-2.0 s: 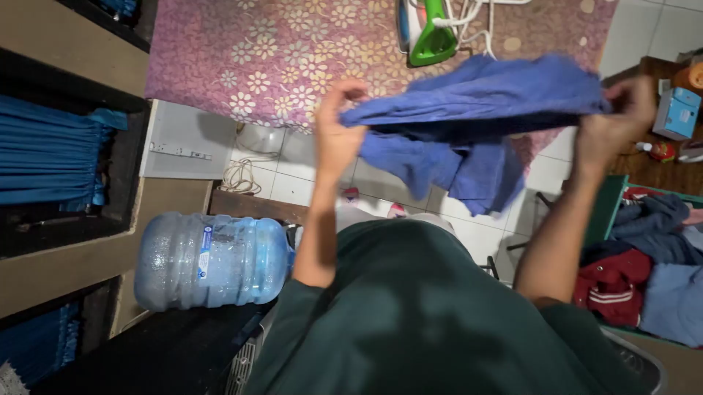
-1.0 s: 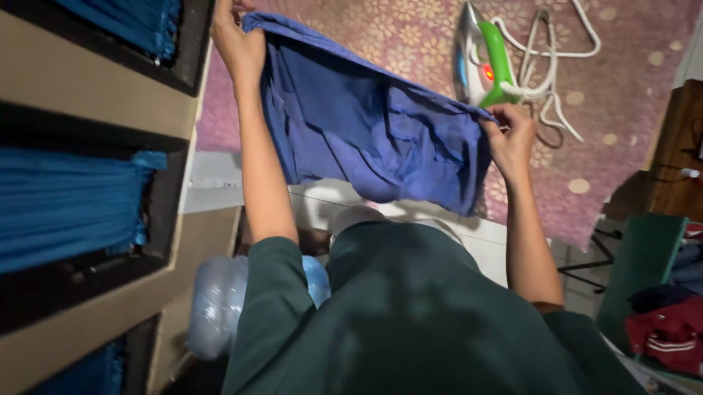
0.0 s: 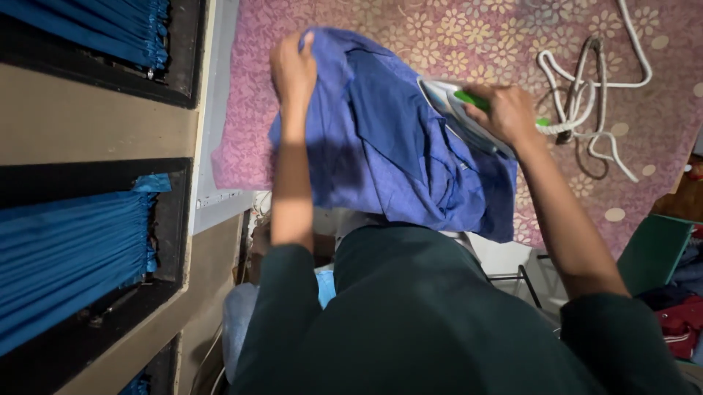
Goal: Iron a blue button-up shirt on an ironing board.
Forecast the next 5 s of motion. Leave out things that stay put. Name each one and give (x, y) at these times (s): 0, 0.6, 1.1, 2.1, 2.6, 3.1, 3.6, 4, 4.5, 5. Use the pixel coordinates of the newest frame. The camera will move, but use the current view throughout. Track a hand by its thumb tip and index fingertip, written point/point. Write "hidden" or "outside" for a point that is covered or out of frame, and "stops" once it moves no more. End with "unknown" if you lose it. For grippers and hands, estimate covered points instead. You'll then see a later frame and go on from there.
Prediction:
blue button-up shirt: (390, 143) (376, 142) (372, 126) (380, 121) (368, 111) (423, 152) (410, 96) (365, 93) (350, 94) (352, 95)
green and white electric iron: (472, 113) (407, 60) (449, 90) (506, 81) (553, 74) (553, 74) (553, 74) (553, 74) (553, 74) (521, 91)
left hand: (309, 32)/(302, 35) (327, 13)/(321, 13) (353, 55)/(347, 36) (440, 111)/(444, 100) (458, 101)/(452, 112) (438, 107)/(435, 84) (306, 23)/(302, 6) (308, 38)/(306, 27) (284, 43)/(278, 36) (282, 44)/(273, 35)
right hand: (462, 107)/(464, 87) (383, 41)/(385, 23) (432, 75)/(433, 56) (500, 67)/(501, 45) (463, 184)/(465, 183) (455, 191)/(441, 173) (561, 94)/(579, 70) (457, 56)/(484, 32) (436, 70)/(444, 49) (510, 73)/(520, 56)

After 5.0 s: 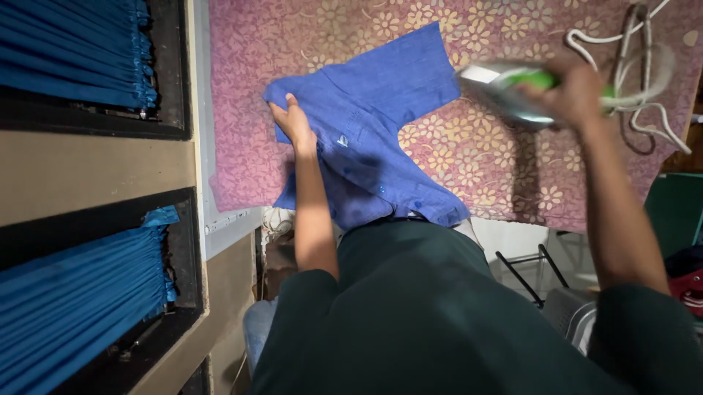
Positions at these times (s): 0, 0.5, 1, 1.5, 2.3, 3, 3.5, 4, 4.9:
blue button-up shirt: (360, 126) (357, 128) (356, 130) (356, 126) (357, 132) (362, 121) (350, 118) (417, 141) (447, 153)
green and white electric iron: (527, 92) (443, 75) (382, 61) (453, 70) (412, 95) (401, 47) (522, 68) (606, 58) (558, 89)
left hand: (287, 92)/(277, 83) (286, 97)/(271, 87) (285, 101)/(270, 91) (283, 103)/(267, 90) (283, 101)/(273, 91) (314, 63)/(303, 64) (298, 47)/(301, 47) (555, 135)/(551, 130) (464, 77)/(458, 80)
right hand: (517, 91)/(524, 70) (416, 58)/(442, 51) (349, 35)/(374, 31) (429, 48)/(450, 43) (380, 83)/(398, 73) (373, 24)/(396, 21) (511, 42)/(539, 35) (640, 33)/(656, 26) (564, 80)/(583, 75)

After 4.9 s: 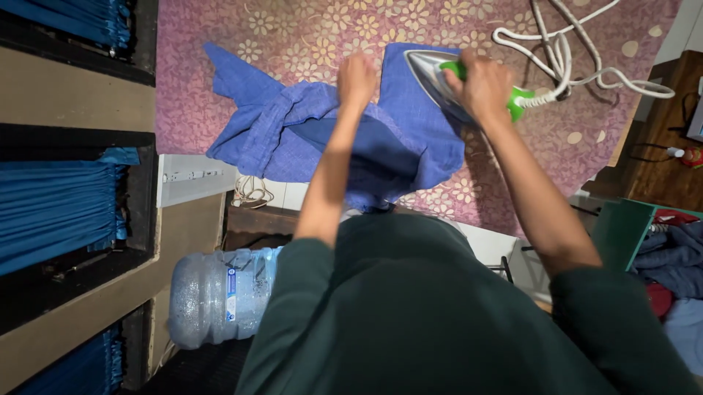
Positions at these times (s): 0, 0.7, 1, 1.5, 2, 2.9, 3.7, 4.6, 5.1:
blue button-up shirt: (351, 132) (340, 132) (345, 138) (339, 140) (338, 145) (220, 81) (300, 121) (292, 117) (279, 115)
green and white electric iron: (461, 86) (427, 115) (444, 131) (419, 101) (516, 60) (516, 60) (516, 60) (430, 106) (384, 40)
left hand: (370, 57)/(367, 60) (359, 133)/(352, 128) (320, 112)/(315, 124) (311, 123)/(301, 126) (320, 137)/(312, 132) (232, 82)/(233, 63) (362, 141)/(364, 131) (338, 42)/(330, 46) (321, 82)/(312, 76)
right hand: (445, 71)/(465, 68) (406, 118)/(416, 103) (422, 132)/(434, 115) (397, 94)/(412, 79) (432, 24)/(433, 8) unknown

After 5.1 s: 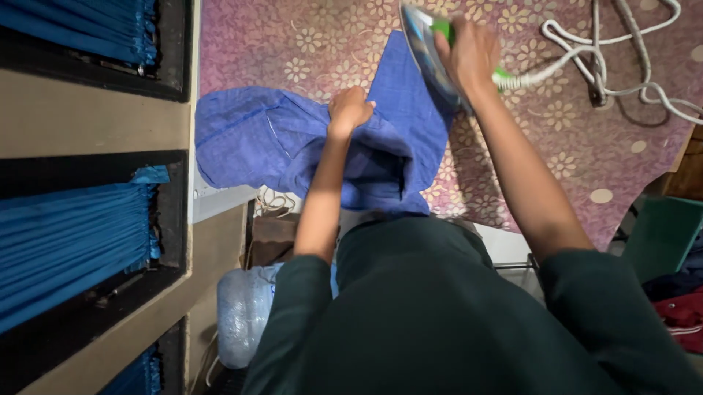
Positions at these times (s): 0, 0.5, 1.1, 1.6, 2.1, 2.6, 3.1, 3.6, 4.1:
blue button-up shirt: (330, 137) (321, 135) (320, 132) (333, 142) (342, 136) (384, 140) stops
green and white electric iron: (445, 60) (416, 101) (420, 128) (446, 66) (544, 86) (578, 107) (544, 133) (550, 129) (556, 126)
left hand: (374, 103)/(362, 97) (369, 104)/(358, 100) (366, 103)/(355, 104) (363, 87)/(359, 92) (441, 79)/(449, 63) (499, 164)/(494, 159) (424, 110)/(414, 103) (493, 170)/(501, 156) (403, 107)/(395, 103)
right hand: (435, 35)/(452, 32) (400, 88)/(415, 79) (400, 115)/(417, 108) (438, 40)/(456, 36) (556, 56)/(565, 57) (601, 95)/(604, 85) (544, 121)/(555, 109) unknown

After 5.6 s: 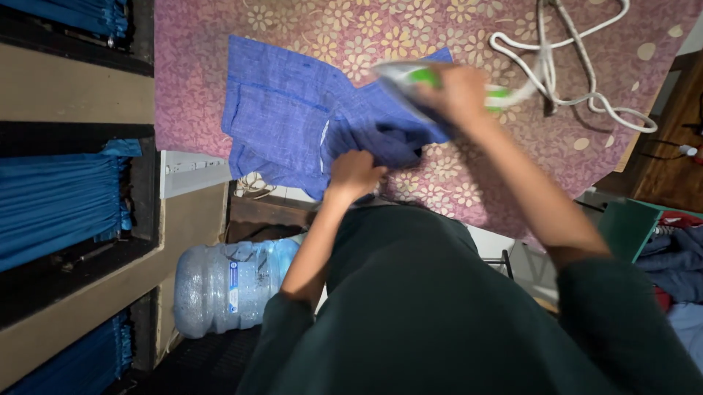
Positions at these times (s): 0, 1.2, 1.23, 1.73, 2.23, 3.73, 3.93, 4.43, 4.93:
blue button-up shirt: (330, 115) (364, 59) (363, 56) (345, 65) (323, 60) (328, 38) (331, 45) (331, 45) (342, 63)
green and white electric iron: (431, 93) (542, 69) (542, 69) (542, 69) (542, 69) (542, 69) (542, 69) (542, 69) (612, 58)
left hand: (386, 165)/(371, 163) outside (278, 17)/(281, 13) (303, 16)/(285, 16) outside outside (351, 130)/(358, 113) (416, 182)/(427, 178) (427, 122)/(431, 104)
right hand: (419, 84)/(433, 73) (393, 74)/(393, 78) (391, 82)/(391, 86) (287, 143)/(293, 126) (329, 120)/(337, 133) outside (441, 50)/(445, 45) (502, 59)/(522, 36) (662, 22)/(672, 4)

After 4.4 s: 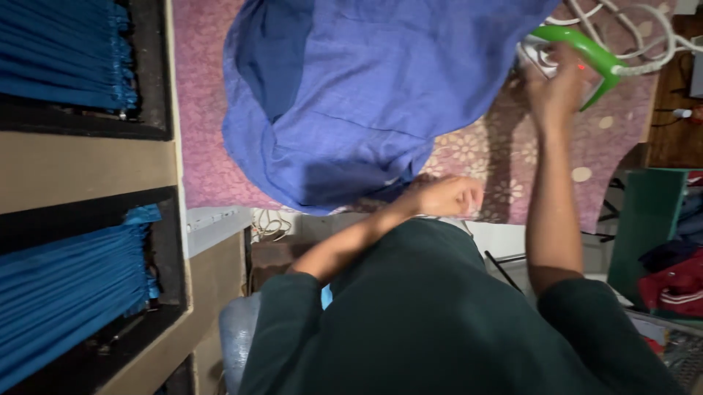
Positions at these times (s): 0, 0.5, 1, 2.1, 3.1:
blue button-up shirt: (351, 88) (357, 95) (359, 97) (401, 110) (407, 104)
green and white electric iron: (571, 66) (624, 39) (664, 46) (664, 46) (567, 109)
left hand: (459, 194)/(469, 188) (460, 135)/(462, 118) (457, 122)/(463, 101) (466, 64)/(463, 35) (378, 18)/outside
right hand: (525, 65)/(543, 41) (673, 1)/outside (541, 48)/(577, 9) (599, 73)/(609, 52) (556, 110)/(578, 93)

